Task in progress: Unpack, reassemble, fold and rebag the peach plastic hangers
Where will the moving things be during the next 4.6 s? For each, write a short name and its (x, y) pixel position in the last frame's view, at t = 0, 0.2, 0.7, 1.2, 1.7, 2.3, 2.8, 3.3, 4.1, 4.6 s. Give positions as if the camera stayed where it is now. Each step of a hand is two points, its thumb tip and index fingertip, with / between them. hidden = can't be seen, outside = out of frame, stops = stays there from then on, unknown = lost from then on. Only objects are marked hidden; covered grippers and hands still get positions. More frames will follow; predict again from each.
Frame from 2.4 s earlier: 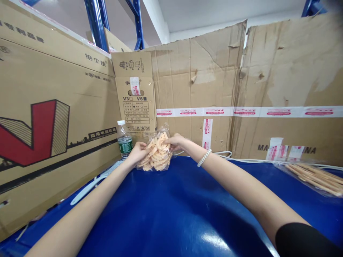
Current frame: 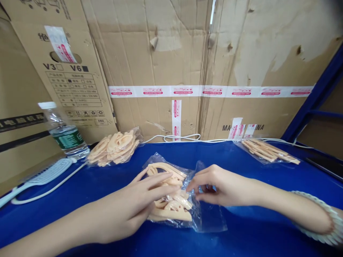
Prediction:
clear plastic bag: (180, 195) (177, 195) (174, 195) (175, 193) (173, 197) (178, 197) (176, 201) (166, 202) (164, 180) (158, 214)
bunch of peach plastic hanger hooks: (167, 193) (165, 193) (162, 194) (161, 197) (162, 199) (171, 198) (174, 200) (190, 191) (214, 151) (206, 163)
left hand: (155, 204)/(183, 191) (153, 192)/(166, 175) (152, 196)/(161, 174) (150, 195)/(159, 175) (149, 196)/(155, 171) (151, 199)/(155, 172) (151, 202)/(157, 174) (151, 203)/(155, 173) (137, 183)/(149, 168) (119, 240)/(145, 205)
right hand: (198, 197)/(189, 201) (190, 211)/(203, 208) (180, 212)/(160, 187) (157, 197)/(156, 187) (157, 194)/(161, 183) (165, 192)/(158, 179) (168, 190)/(164, 179) (185, 174)/(187, 174) (218, 140)/(215, 141) (201, 163)/(182, 148)

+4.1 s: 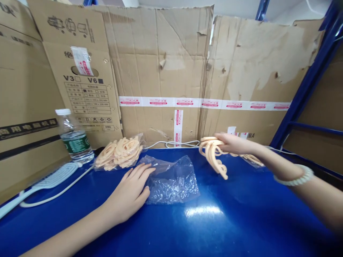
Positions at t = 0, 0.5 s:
clear plastic bag: (170, 181) (170, 208)
bunch of peach plastic hanger hooks: (214, 155) (207, 166)
left hand: (147, 184)/(156, 171) (138, 231)/(158, 200)
right hand: (217, 146)/(214, 147) (203, 166)/(185, 153)

